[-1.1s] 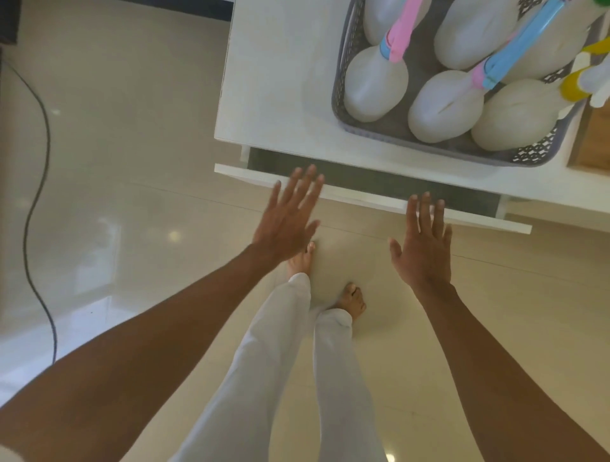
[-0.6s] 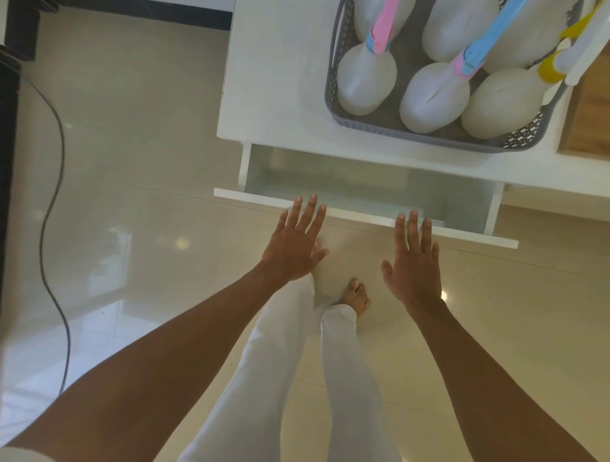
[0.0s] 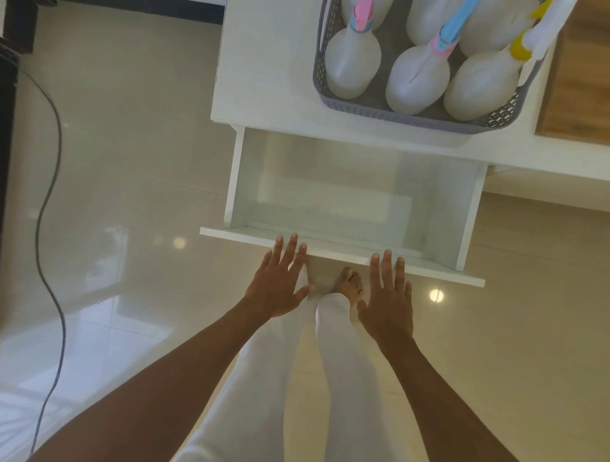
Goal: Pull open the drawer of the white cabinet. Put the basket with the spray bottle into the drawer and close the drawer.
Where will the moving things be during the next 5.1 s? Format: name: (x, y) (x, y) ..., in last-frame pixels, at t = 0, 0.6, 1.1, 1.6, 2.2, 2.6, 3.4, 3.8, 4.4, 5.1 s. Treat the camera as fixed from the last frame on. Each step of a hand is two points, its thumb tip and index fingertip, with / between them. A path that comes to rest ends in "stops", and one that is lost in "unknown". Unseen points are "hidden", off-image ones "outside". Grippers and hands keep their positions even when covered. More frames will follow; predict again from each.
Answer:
white drawer: (343, 243) (335, 291) (333, 297) stops
gray basket with spray bottles: (427, 43) (427, 43) (427, 43) (427, 43) (433, 30) (426, 54) (386, 201) (359, 244) (345, 220) (343, 212)
left hand: (311, 284)/(302, 243) (302, 328)/(297, 295) (282, 211)/(293, 209) (325, 3)/(323, 5) (316, 33)/(319, 24) (304, 57)/(306, 47) (265, 194)/(269, 183) (260, 238)/(259, 228) (270, 219)/(271, 212) (276, 215)/(278, 211)
right hand: (362, 292)/(380, 255) (351, 347)/(372, 303) (426, 240)/(421, 237) (567, 53)/(551, 65) (522, 60)/(525, 51) (526, 82)/(527, 59) (481, 233)/(479, 215) (440, 259)/(436, 246) (408, 241)/(404, 234) (399, 237)/(395, 231)

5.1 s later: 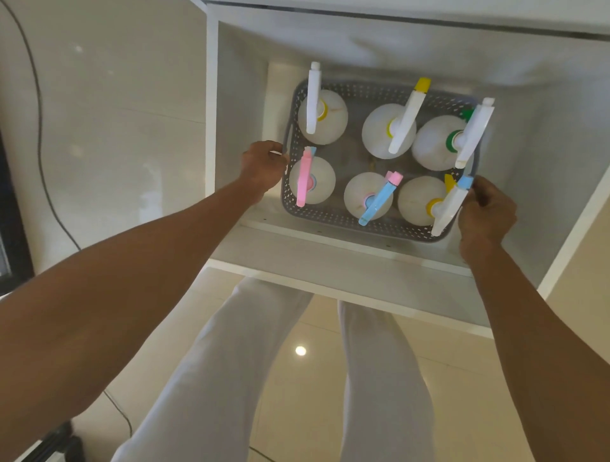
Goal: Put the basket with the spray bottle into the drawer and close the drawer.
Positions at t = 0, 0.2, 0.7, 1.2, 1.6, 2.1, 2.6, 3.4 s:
white drawer: (355, 271) (355, 271) (355, 271) (355, 271) (362, 271) (367, 251) (380, 212) (400, 128)
gray basket with spray bottles: (378, 160) (380, 161) (389, 173) stops
left hand: (282, 158)/(286, 152) (285, 158)/(286, 156) (283, 168)/(273, 158) (260, 286)/(265, 264) (270, 335)/(276, 277) (277, 303)/(279, 256) (282, 257)/(290, 204) (310, 167)/(298, 98)
right hand: (466, 191)/(460, 181) (463, 190)/(457, 182) (482, 202)/(481, 190) (447, 303)/(451, 274) (425, 364)/(416, 320) (418, 341)/(424, 296) (450, 314)/(446, 247) (478, 216)/(484, 137)

